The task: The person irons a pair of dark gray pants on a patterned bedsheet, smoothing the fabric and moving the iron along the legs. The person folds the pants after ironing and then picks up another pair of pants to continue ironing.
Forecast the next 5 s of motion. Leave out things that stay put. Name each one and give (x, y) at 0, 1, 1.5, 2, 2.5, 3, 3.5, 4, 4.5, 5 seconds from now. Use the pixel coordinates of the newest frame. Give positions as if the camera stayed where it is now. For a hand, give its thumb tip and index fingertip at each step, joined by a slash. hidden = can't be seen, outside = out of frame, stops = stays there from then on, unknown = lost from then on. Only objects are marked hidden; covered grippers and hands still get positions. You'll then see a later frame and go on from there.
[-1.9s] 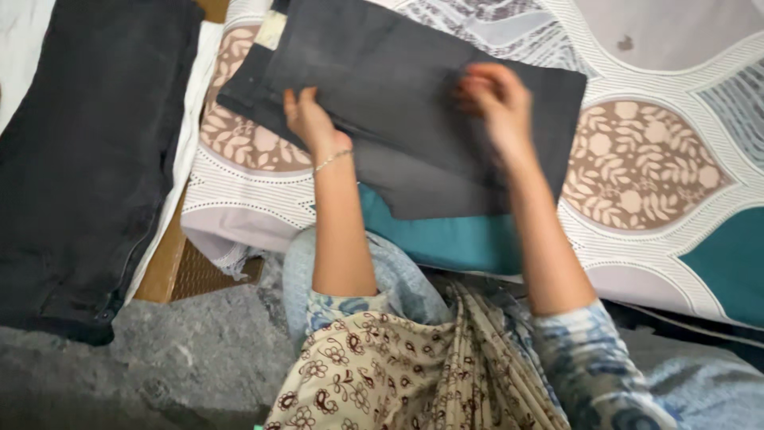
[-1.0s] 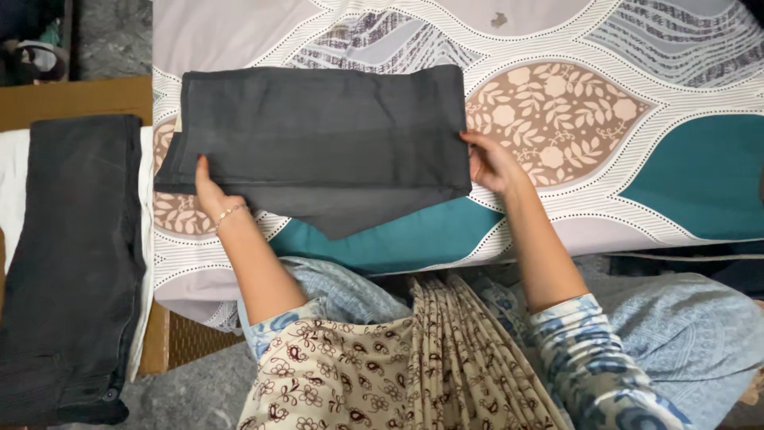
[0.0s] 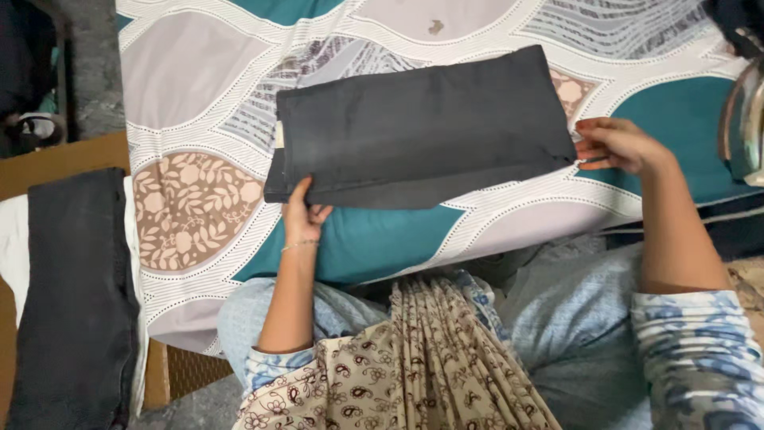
dark gray pants: (418, 131) (411, 135) (406, 131) (389, 124) stops
cream electric iron: (745, 125) outside (752, 143) (640, 117) (507, 122) (525, 94) (524, 98) (508, 123) (489, 127) (469, 135)
left hand: (311, 181)/(305, 175) (310, 193)/(272, 198) (301, 195)/(260, 208) (388, 138)/(367, 112) (414, 149)/(392, 117) (415, 147)/(393, 115) (414, 148)/(393, 116) (312, 174)/(288, 148) (297, 168)/(262, 152) (300, 178)/(301, 155)
right hand: (579, 131)/(574, 127) outside outside (668, 67)/(667, 77) (490, 93)/(504, 109) (531, 47)/(554, 56) (513, 55)/(549, 62) (482, 118)/(516, 103) (457, 95)/(500, 90) (429, 92)/(473, 104)

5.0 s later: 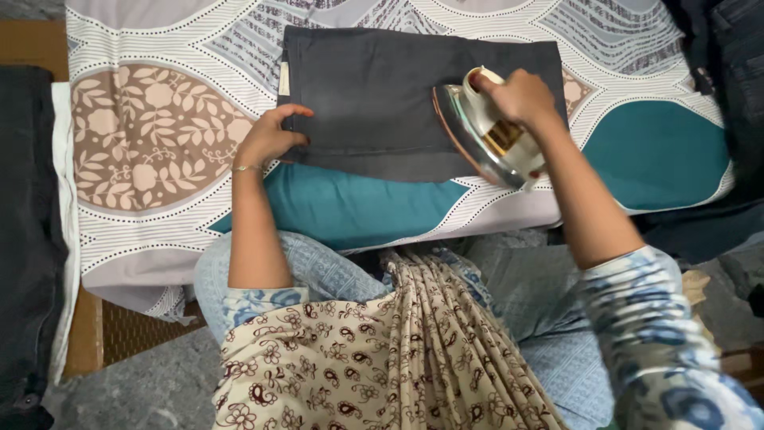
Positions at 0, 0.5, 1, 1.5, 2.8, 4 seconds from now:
cream electric iron: (492, 131) (471, 143) (465, 110) (392, 104) (376, 144) (634, 149)
left hand: (306, 143)/(309, 116) (309, 141)/(305, 118) (305, 145)/(301, 109) (302, 144)/(301, 104) (298, 133)/(287, 119) (292, 139)/(296, 111)
right hand: (472, 78)/(504, 101) (445, 138)/(471, 114) (464, 49)/(488, 80) (381, 74)/(424, 75) (363, 141)/(385, 114) (623, 131)/(655, 136)

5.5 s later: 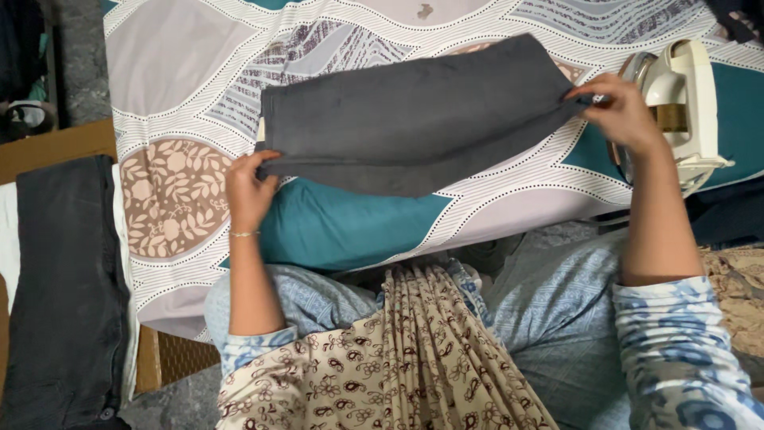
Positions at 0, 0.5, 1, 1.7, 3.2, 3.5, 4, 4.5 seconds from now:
dark gray pants: (418, 119) (434, 124) (413, 96) stops
cream electric iron: (668, 117) (668, 117) (642, 109) (605, 97) (533, 107) (538, 88) (530, 61) (487, 105)
left hand: (275, 172)/(276, 155) (244, 122)/(217, 79) (267, 147)/(248, 138) (308, 147)/(284, 118) (351, 158)/(329, 127) (351, 158)/(329, 128) (351, 157)/(330, 127) (342, 156)/(320, 129)
right hand: (583, 112)/(572, 94) (634, 35)/(638, 27) unknown

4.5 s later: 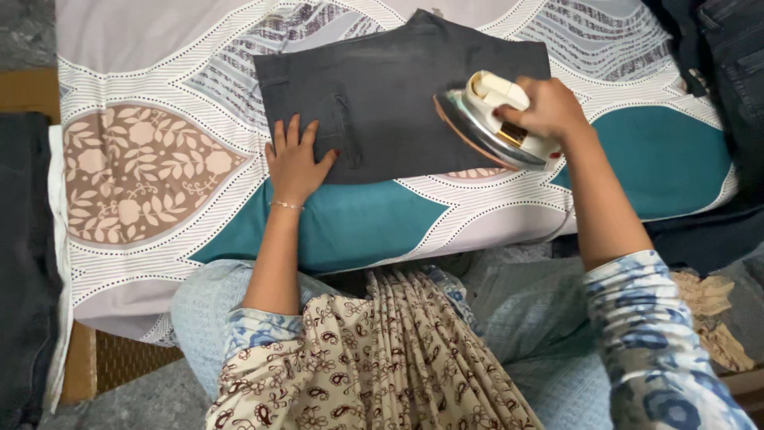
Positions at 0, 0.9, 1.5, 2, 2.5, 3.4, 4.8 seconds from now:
cream electric iron: (501, 125) (460, 71) (448, 108) (402, 109) (382, 111) (357, 169) (513, 150)
left hand: (336, 155)/(314, 123) (344, 162)/(316, 120) (329, 146)/(304, 111) (306, 153)/(304, 119) (307, 151)/(305, 121) (307, 132)/(289, 106) (322, 149)/(322, 124)
right hand: (501, 115)/(517, 99) (452, 32)/(487, 27) (445, 77)/(466, 72) (403, 81)/(412, 79) (383, 90)/(380, 81) (340, 168)/(340, 165) (552, 109)/(542, 120)

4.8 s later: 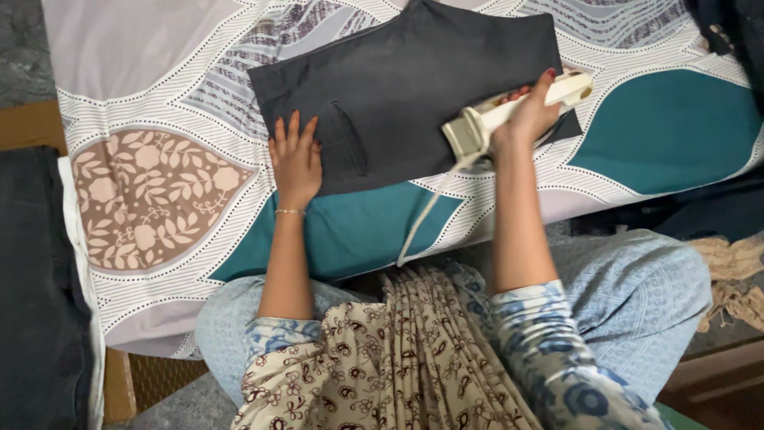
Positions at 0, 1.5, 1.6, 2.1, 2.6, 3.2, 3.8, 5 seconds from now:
dark gray pants: (412, 102) (412, 102) (412, 102) (412, 102) (412, 102) (406, 97) (405, 96) outside
cream electric iron: (513, 119) (445, 83) (466, 71) (600, 88) (668, 103) (665, 118) stops
left hand: (317, 144)/(314, 119) (357, 148)/(330, 115) (358, 148)/(329, 115) (344, 145)/(318, 117) (284, 142)/(248, 129) (300, 146)/(297, 133) (292, 141)/(291, 125) outside
right hand: (551, 71)/(542, 83) (436, 50)/(462, 39) (460, 35)/(485, 24) (616, 49)/(647, 53) (690, 72)/(728, 52) (565, 97)/(563, 98) (555, 99)/(551, 89) (53, 91)/(56, 99)

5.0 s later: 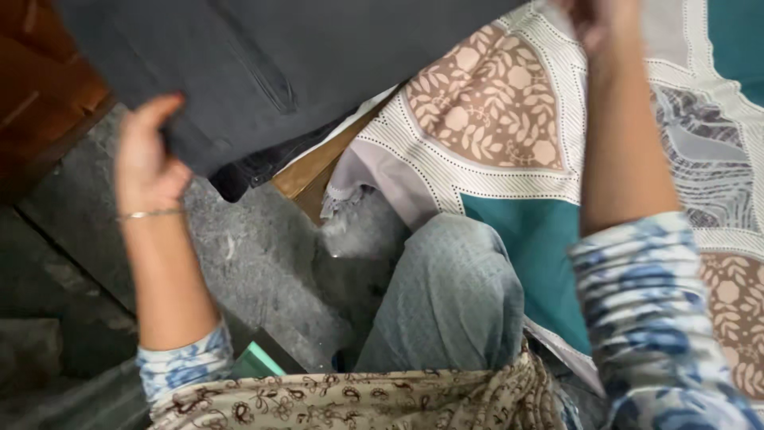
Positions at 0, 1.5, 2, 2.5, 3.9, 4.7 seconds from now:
dark gray pants: (286, 48) (330, 25) stops
navy blue pants: outside outside outside outside outside (715, 322)
left hand: (167, 101)/(162, 75) outside outside outside (651, 320)/(655, 320) (625, 253)/(640, 265)
right hand: outside outside outside outside outside (665, 305)/(690, 278)

